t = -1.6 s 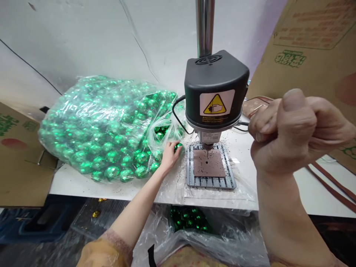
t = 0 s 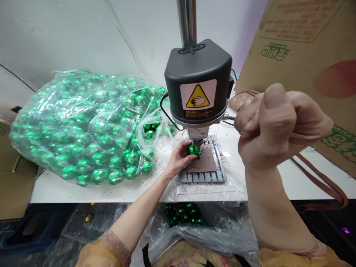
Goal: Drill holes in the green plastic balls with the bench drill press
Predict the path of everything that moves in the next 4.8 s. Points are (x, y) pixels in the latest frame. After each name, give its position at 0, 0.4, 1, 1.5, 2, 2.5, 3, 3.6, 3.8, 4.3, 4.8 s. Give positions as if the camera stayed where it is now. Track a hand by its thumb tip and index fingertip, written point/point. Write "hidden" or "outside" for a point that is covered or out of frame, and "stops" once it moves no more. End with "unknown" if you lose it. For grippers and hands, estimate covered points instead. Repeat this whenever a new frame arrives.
shiny green plastic ball: (195, 151) (198, 153) (199, 155) (200, 155) (200, 155) (200, 153) (200, 154) (200, 211) hidden hidden hidden
drill press lever with red knob: (233, 119) (232, 118) (233, 119) (232, 124) (232, 126) (233, 127) (232, 106) (233, 101) stops
left hand: (198, 155)/(191, 144) (201, 158)/(194, 146) (206, 160)/(196, 149) (206, 161)/(196, 150) (206, 161)/(196, 150) (205, 160)/(195, 150) (205, 159)/(195, 150) (206, 224)/(208, 210) (189, 201)/(189, 188) (154, 135)/(156, 129) (182, 148)/(184, 146)
right hand: (268, 90)/(249, 133) (266, 92)/(249, 134) (264, 88)/(247, 132) (258, 117)/(249, 145) (248, 131)/(258, 153) (244, 133)/(258, 159) (244, 31)/(243, 83) (233, 23)/(238, 67) (233, 25)/(236, 67) (230, 22)/(236, 68) unknown

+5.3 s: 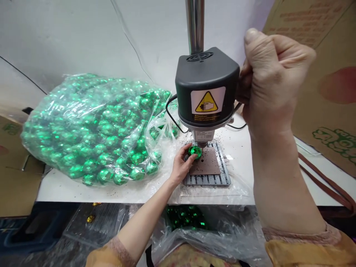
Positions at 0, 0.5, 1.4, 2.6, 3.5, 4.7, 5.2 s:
shiny green plastic ball: (195, 152) (201, 155) (204, 157) (203, 158) hidden hidden hidden
shiny green plastic ball: hidden hidden hidden hidden hidden (184, 153) (196, 150)
drill press lever with red knob: (239, 106) (239, 106) (238, 123) (238, 130) (237, 118) stops
left hand: (197, 151)/(192, 144) (206, 159)/(197, 146) (209, 164)/(201, 151) (210, 164)/(200, 153) (192, 189)/(190, 178) (185, 148)/(180, 144) (198, 152)/(191, 144)
right hand: (245, 28)/(246, 76) (238, 26)/(245, 73) (275, 93)/(250, 137) (250, 148)/(255, 164) (264, 66)/(254, 116) (268, 65)/(250, 117) (277, 69)/(251, 120)

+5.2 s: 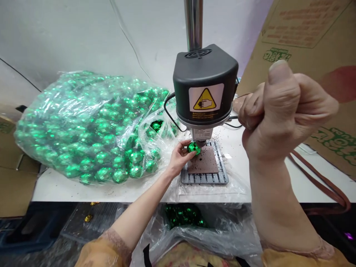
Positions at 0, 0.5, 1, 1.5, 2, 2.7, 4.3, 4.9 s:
shiny green plastic ball: (194, 149) (199, 152) (201, 156) (202, 156) (202, 157) (202, 157) hidden hidden
drill press lever with red knob: (236, 117) (237, 118) (237, 117) (236, 124) (235, 126) (235, 129) (234, 116) (233, 117)
left hand: (197, 151)/(189, 143) (201, 159)/(196, 146) (207, 164)/(198, 150) stops
right hand: (275, 66)/(249, 118) (275, 68)/(249, 119) (274, 71)/(247, 121) (273, 116)/(248, 143) (255, 129)/(255, 152) (251, 132)/(257, 158) (269, 69)/(253, 117) (273, 67)/(252, 121)

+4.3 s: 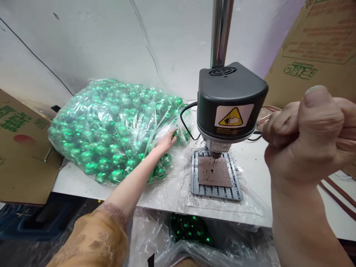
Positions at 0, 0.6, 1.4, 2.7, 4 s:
shiny green plastic ball: hidden (198, 158) (213, 166) (214, 166) (205, 231)
drill press lever with red knob: (259, 132) (260, 134) (264, 135) (259, 143) (260, 134)
right hand: (303, 91)/(281, 136) (311, 91)/(280, 139) (311, 97)/(276, 141) (280, 153)/(279, 173) (297, 80)/(283, 130)

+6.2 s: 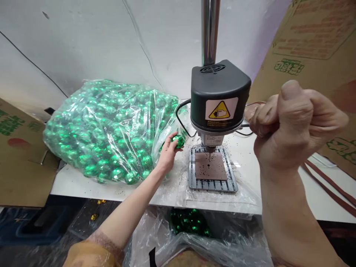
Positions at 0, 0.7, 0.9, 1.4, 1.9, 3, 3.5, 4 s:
shiny green plastic ball: (178, 142) (197, 158) (201, 158) (205, 159) (209, 161) stops
drill press lever with red knob: (247, 125) (250, 126) (250, 126) (251, 125) (251, 126) (248, 135) (247, 136) (248, 126)
left hand: (178, 137)/(178, 134) (203, 163)/(198, 151) (206, 163)/(200, 152) (210, 168)/(203, 155) (216, 170)/(208, 155) stops
right hand: (282, 85)/(264, 128) (283, 86)/(260, 129) (288, 88)/(260, 129) (290, 88)/(262, 129) (288, 88)/(263, 129) (271, 139)/(272, 161) (261, 146)/(263, 167) (272, 79)/(260, 122)

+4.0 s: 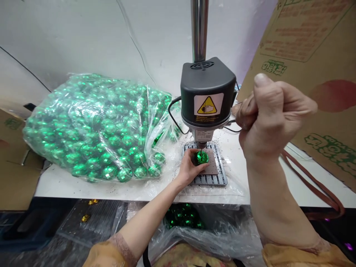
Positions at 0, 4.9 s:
drill press lever with red knob: (234, 121) (259, 91)
left hand: (209, 164)/(198, 152) (154, 137)/(153, 136)

